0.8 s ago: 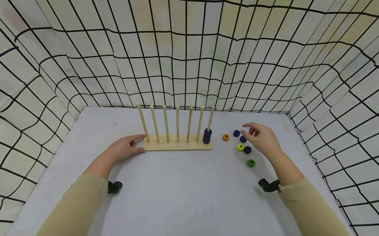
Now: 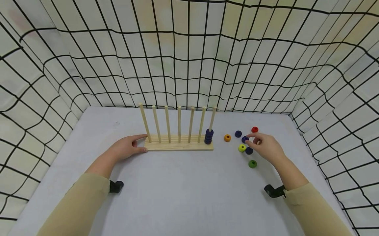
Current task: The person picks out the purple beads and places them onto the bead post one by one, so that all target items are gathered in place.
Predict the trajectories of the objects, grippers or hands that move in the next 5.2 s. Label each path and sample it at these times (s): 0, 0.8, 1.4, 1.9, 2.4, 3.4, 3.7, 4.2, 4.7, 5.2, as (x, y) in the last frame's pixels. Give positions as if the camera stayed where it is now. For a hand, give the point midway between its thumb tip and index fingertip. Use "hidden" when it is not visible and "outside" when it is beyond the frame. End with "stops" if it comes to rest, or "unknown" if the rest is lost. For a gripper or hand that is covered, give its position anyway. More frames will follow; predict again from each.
purple wooden bead: (249, 151) (249, 151) (249, 150) (249, 151) (249, 149) (252, 144) (250, 143) (248, 144) (244, 143) (241, 140)
right hand: (239, 140) (241, 148) (241, 151) (240, 152) (241, 150) (244, 146) (242, 145) (240, 145) (237, 144) (234, 142)

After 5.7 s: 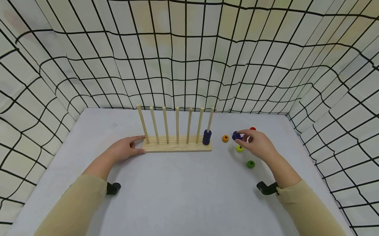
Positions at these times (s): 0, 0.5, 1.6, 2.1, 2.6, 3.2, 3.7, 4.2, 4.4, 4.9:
purple wooden bead: (236, 137) (234, 132) (231, 126) (230, 123) (229, 120) (227, 117) (224, 113) (219, 109) (219, 107) (215, 106)
right hand: (228, 138) (225, 133) (223, 127) (222, 124) (221, 120) (219, 117) (216, 114) (212, 110) (211, 108) (208, 106)

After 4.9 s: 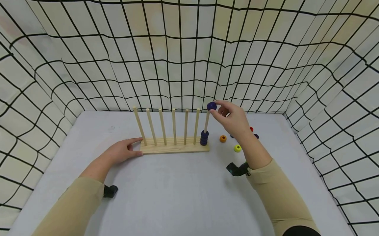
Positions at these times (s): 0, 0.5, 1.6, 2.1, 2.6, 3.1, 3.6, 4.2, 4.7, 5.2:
purple wooden bead: (211, 106) (210, 107) (209, 110) (209, 110) (205, 130) stops
right hand: (204, 107) (202, 108) (201, 110) (201, 110) (203, 109) (206, 109) (209, 110) (218, 114) (225, 117) (232, 121)

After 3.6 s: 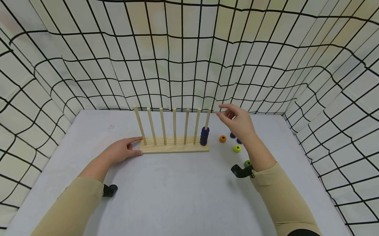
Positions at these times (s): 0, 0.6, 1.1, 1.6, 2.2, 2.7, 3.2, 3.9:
right hand: (210, 110) (219, 114) (226, 117) (232, 121) (239, 126) (243, 129) (246, 133) (247, 137)

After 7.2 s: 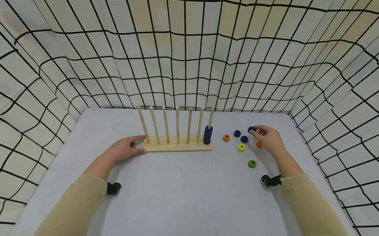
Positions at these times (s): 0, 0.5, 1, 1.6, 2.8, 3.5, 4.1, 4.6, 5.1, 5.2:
purple wooden bead: (252, 130) (249, 129) (244, 128) (241, 127) (235, 125) (232, 122) (229, 120) (227, 117) (223, 113) (222, 111)
right hand: (243, 129) (241, 129) (237, 128) (233, 127) (227, 125) (224, 122) (221, 120) (219, 117) (216, 112) (215, 112)

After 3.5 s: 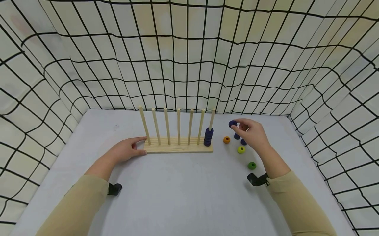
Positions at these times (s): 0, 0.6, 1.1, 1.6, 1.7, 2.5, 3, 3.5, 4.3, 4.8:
purple wooden bead: (233, 124) (230, 122) (228, 119) (223, 115) (223, 113) (219, 108) (216, 108) (214, 109) stops
right hand: (224, 124) (222, 122) (219, 119) (216, 114) (216, 113) (212, 108) (208, 108) (206, 110) stops

